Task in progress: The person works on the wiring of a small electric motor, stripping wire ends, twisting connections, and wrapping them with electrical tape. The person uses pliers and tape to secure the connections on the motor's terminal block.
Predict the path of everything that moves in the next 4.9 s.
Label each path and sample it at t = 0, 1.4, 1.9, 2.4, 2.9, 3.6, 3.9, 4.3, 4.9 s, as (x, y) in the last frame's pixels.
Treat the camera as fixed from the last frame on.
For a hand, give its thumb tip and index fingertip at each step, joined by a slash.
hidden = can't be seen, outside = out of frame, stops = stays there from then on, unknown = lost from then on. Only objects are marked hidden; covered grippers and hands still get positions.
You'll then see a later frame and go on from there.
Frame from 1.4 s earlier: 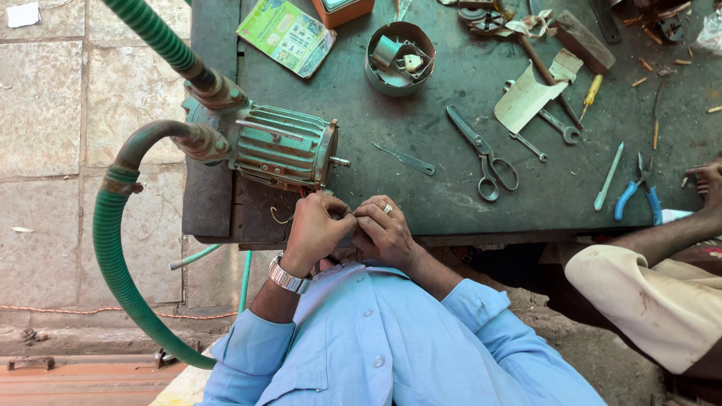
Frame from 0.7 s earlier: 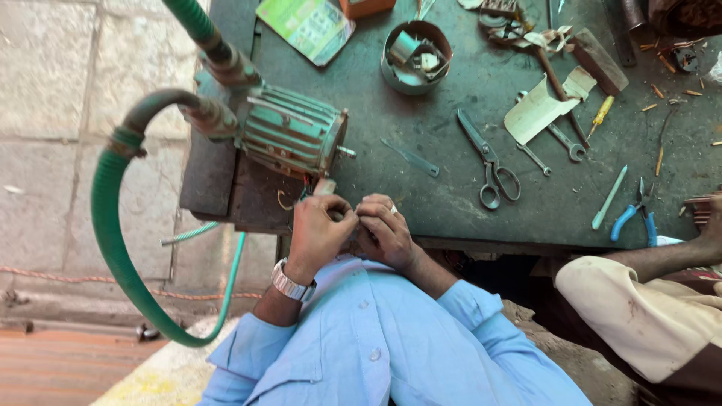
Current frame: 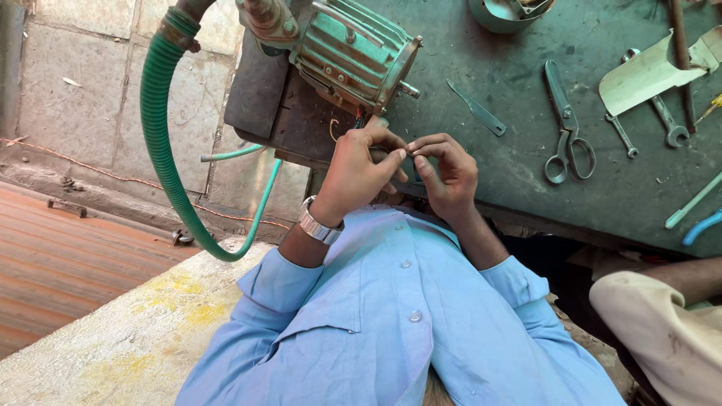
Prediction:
white cylindrical capacitor: (376, 124) (374, 121) (377, 120) (370, 117) (370, 119) (363, 125) (365, 127) (367, 126) (358, 105)
bunch of thin motor wires: (358, 121) (351, 125) (353, 126) (347, 128) (341, 122) (325, 127) (328, 129) (331, 125) (330, 121)
strip of black electrical tape: hidden hidden hidden hidden hidden hidden (376, 154) (376, 154) (365, 144)
left hand: (403, 150)/(406, 151) (404, 161)/(396, 159) (392, 159)/(389, 160) (393, 158)/(389, 157) (381, 136)/(376, 129) (382, 156)/(363, 142) (380, 156)/(361, 145) (379, 158)/(361, 147) (320, 115)/(314, 100)
right hand: (417, 157)/(417, 154) (406, 171)/(407, 159) (401, 171)/(402, 165) (402, 178)/(400, 171) (415, 189)/(412, 186) (474, 113)/(495, 84) (388, 163)/(397, 150) (387, 153)/(396, 149) (382, 148)/(391, 140)

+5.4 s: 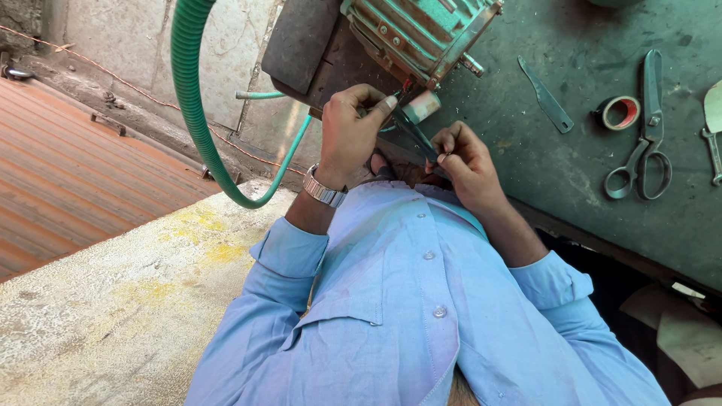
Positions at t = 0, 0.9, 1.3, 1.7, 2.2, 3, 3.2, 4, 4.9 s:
white cylindrical capacitor: (422, 106) (422, 106) (422, 106) (422, 106) (416, 101) (420, 117) (408, 122) (435, 113) (419, 104)
bunch of thin motor wires: (397, 111) (389, 102) (388, 106) (379, 103) (377, 90) (387, 99) (384, 107) (398, 101) (393, 88)
strip of black electrical tape: (420, 138) (392, 107) (399, 123) (387, 112) (354, 84) (380, 101) (389, 106) (407, 118) (403, 73)
left hand: (392, 100)/(386, 104) (379, 96)/(383, 99) (376, 99)/(379, 96) (371, 98)/(375, 94) (382, 107)/(379, 99) (379, 110)/(378, 93) (387, 92)/(385, 95) (392, 87)/(398, 105) (401, 105)/(399, 96)
right hand: (441, 158)/(448, 149) (390, 119)/(402, 99) (415, 146)/(408, 131) (409, 134)/(393, 133) (345, 67)/(335, 65) (318, 55)/(295, 40) (399, 92)/(396, 83) (427, 148)/(420, 135) (409, 37)/(400, 27)

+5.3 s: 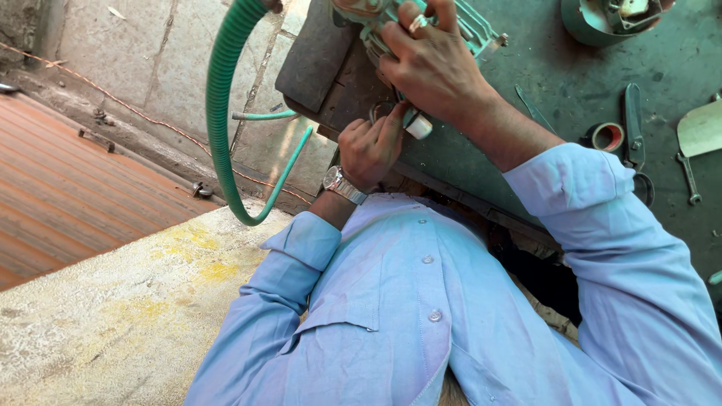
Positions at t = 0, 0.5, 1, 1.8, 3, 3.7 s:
white cylindrical capacitor: (417, 125) (417, 129) (427, 126) (444, 120) stops
bunch of thin motor wires: (397, 106) (403, 117) (423, 117) (422, 119) (422, 113) (425, 111)
strip of black electrical tape: (412, 102) (418, 108) (428, 123) (432, 128) (439, 91) hidden
left hand: (398, 121)/(402, 103) (412, 118)/(409, 111) (420, 105)/(420, 121) (415, 101)/(410, 120) (419, 107)/(409, 110) (418, 105)/(420, 94)
right hand: (397, 71)/(404, 70) (424, 99)/(420, 88) (411, 130)/(433, 102) (437, 144)/(429, 134) (455, 77)/(457, 72) (421, 66)/(417, 55)

